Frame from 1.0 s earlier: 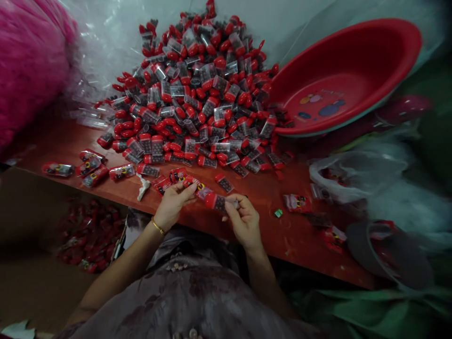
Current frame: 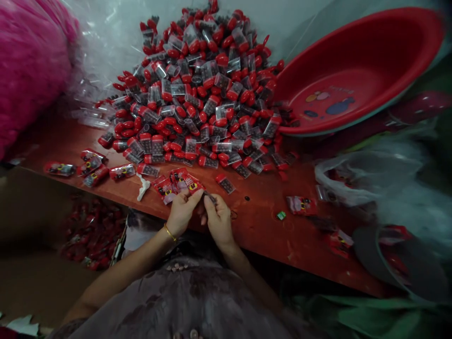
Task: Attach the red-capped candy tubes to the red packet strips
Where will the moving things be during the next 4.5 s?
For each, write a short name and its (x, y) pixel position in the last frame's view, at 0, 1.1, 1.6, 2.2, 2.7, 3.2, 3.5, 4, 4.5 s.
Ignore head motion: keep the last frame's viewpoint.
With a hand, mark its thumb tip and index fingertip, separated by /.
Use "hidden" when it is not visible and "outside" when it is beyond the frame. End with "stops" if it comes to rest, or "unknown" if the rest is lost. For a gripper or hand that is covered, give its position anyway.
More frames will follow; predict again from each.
red-capped candy tube: (225, 184) (225, 184) (225, 184) (225, 184) (225, 188) (216, 203) (209, 203) (204, 195) (198, 193)
red printed packet sleeve: hidden (182, 184) (187, 182) (190, 184) (192, 181) (196, 192) (193, 191) (189, 181) (187, 180)
left hand: (203, 189)/(202, 196) (160, 190)/(160, 181) (184, 182)/(187, 178) (194, 186)/(191, 187) (190, 178)/(187, 183) (193, 186)/(192, 185) (195, 188)/(194, 185) (198, 187)/(196, 192) (197, 184)/(198, 186)
right hand: (205, 198)/(202, 203) (196, 186)/(196, 175) (192, 185)/(193, 176) (199, 186)/(196, 196) (223, 191)/(225, 187) (209, 207)/(210, 205) (206, 207)/(206, 205) (201, 198)/(200, 198) (197, 198)/(195, 200)

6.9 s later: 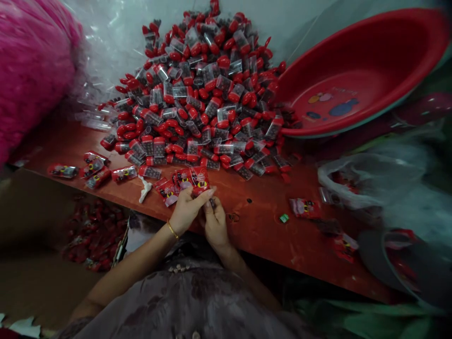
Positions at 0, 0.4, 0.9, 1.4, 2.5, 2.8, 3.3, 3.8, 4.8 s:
red-capped candy tube: (209, 197) (210, 196) (208, 195) (216, 205) (215, 202) (209, 196) (210, 197) (207, 202) (210, 199)
red printed packet sleeve: (201, 182) (212, 192) (210, 192) (217, 204) (216, 201) (209, 193) (212, 195) (207, 201) (210, 197)
left hand: (214, 191)/(213, 193) (219, 206)/(211, 207) (212, 206)/(212, 195) (206, 211)/(211, 200) (206, 212)/(209, 194) (208, 203)/(211, 197) (211, 204)/(212, 197) stops
right hand: (207, 201)/(200, 200) (218, 188)/(213, 193) (207, 201)/(207, 190) (209, 210)/(211, 203) (204, 206)/(206, 204) (213, 203)/(211, 199) (218, 201)/(215, 203) (216, 203)/(212, 207) (218, 204)/(214, 207)

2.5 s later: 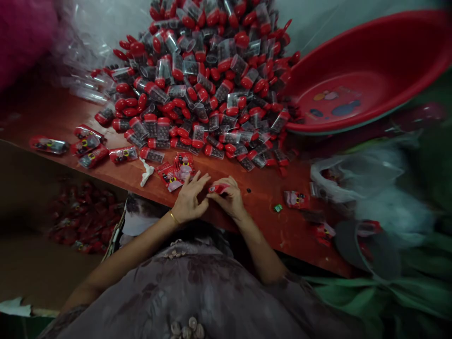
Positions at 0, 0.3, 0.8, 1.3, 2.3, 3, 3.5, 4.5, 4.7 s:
red-capped candy tube: (218, 188) (213, 182) (215, 183) (211, 188) (214, 185) (212, 187) (211, 190) (98, 203) hidden
red printed packet sleeve: (220, 187) (214, 179) (216, 181) (211, 187) (215, 183) (212, 187) (211, 190) (99, 202) hidden
red-capped candy tube: (246, 162) (246, 162) (246, 162) (246, 162) (246, 162) (246, 162) (246, 162) (236, 166) (220, 167)
left hand: (209, 197)/(213, 180) (212, 190)/(214, 183) (215, 190)/(217, 183) (213, 191)/(215, 185) (216, 192)/(216, 186) (208, 193)/(213, 185) (207, 194)/(211, 183) (106, 213)/(105, 207) (79, 222)/(73, 215)
right hand: (207, 192)/(209, 190) (217, 190)/(214, 185) (223, 188)/(219, 190) (220, 189)/(215, 193) (223, 190)/(218, 193) (216, 194)/(214, 183) (208, 194)/(206, 188) (234, 171)/(235, 160) (219, 175)/(218, 164)

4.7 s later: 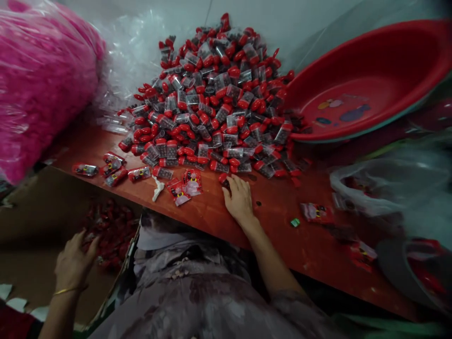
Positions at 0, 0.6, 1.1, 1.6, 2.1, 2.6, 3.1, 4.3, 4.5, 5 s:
red-capped candy tube: (226, 182) (224, 184) (222, 182) (229, 183) (229, 183) (225, 183) (224, 208) (219, 203) (221, 199) (214, 198)
red printed packet sleeve: (193, 182) (193, 182) (193, 182) (202, 178) (199, 188) (201, 185) (210, 195) (207, 189) (208, 187) (202, 192)
left hand: (101, 233)/(97, 227) (156, 193)/(160, 187) (193, 179)/(195, 178) (203, 180)/(204, 172) (206, 190)/(200, 191) (201, 180)/(198, 184) (210, 187)/(205, 189) (218, 196)/(214, 198) (217, 196)/(215, 201) (218, 193)/(219, 195)
right hand: (225, 190)/(224, 179) (219, 191)/(218, 181) (219, 192)/(218, 181) (210, 182)/(206, 186) (208, 190)/(202, 196) (226, 189)/(228, 179) (230, 210)/(222, 207) (224, 202)/(217, 204) (223, 202)/(219, 197) (216, 203)/(210, 199)

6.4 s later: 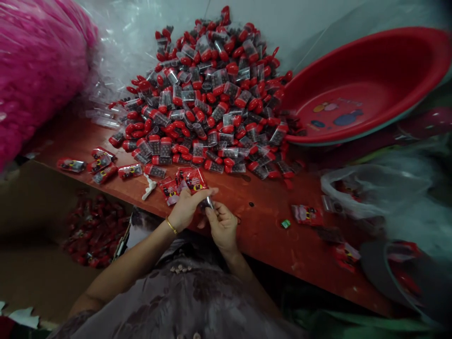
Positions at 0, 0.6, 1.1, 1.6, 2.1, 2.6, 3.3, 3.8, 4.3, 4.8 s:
red-capped candy tube: (207, 201) (211, 201) (158, 191) hidden hidden hidden hidden hidden hidden hidden
red printed packet sleeve: (197, 184) (204, 192) (160, 189) hidden hidden hidden hidden hidden hidden hidden
red-capped candy tube: hidden hidden hidden hidden (229, 191) (227, 193) (227, 193) (227, 194) (222, 204) (214, 210)
red printed packet sleeve: hidden (184, 182) (184, 182) (184, 182) (184, 182) (184, 182) (195, 184) (191, 184) (199, 188) (203, 193)
left hand: (214, 190)/(216, 193) (214, 195)/(219, 201) (169, 191)/(180, 195) (114, 208)/(116, 201) (152, 189)/(152, 183) (177, 188)/(175, 180) (196, 186)/(192, 188) (193, 185)/(188, 188) (199, 185)/(194, 190) (203, 187)/(200, 194)
right hand: (206, 207)/(204, 206) (210, 207)/(209, 208) (212, 178)/(213, 175) (225, 180)/(228, 164) (197, 185)/(195, 176) (188, 182)/(184, 177) (200, 187)/(198, 199) (225, 195)/(224, 186) (228, 207)/(228, 204) (220, 212)/(220, 207)

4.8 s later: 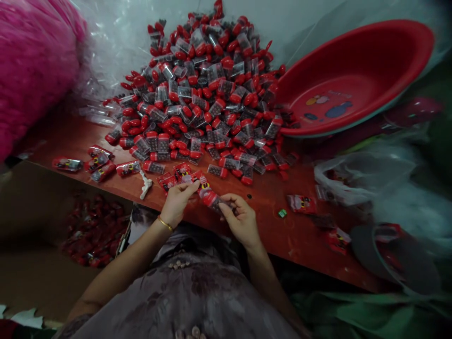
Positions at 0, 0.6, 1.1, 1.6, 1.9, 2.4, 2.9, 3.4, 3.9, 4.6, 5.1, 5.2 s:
red-capped candy tube: (215, 202) (214, 191) (214, 191) (217, 190) (213, 190) (215, 189) (218, 191) (213, 200) (218, 201) (219, 195) stops
red printed packet sleeve: (203, 186) (204, 177) (204, 181) (209, 176) (207, 173) (209, 178) (208, 175) (197, 173) (205, 181) (204, 178) (206, 177) (208, 175)
left hand: (203, 181)/(200, 187) (211, 190)/(204, 187) (210, 187)/(200, 191) (214, 187)/(216, 191) (209, 181)/(208, 193) (208, 171)/(207, 179) (211, 173)/(204, 175) (200, 166)/(188, 174) (206, 170)/(196, 177) (215, 186)/(208, 183) (217, 194)/(209, 196) (218, 194)/(209, 195)
right hand: (220, 204)/(220, 200) (220, 193)/(220, 190) (218, 192)/(219, 189) (222, 190)/(220, 189) (219, 191)/(220, 189) (222, 189)/(220, 188) (213, 195)/(217, 183) (211, 207)/(212, 190) (225, 196)/(220, 212) (225, 191)/(218, 203) (225, 191)/(216, 197) (226, 190)/(217, 196)

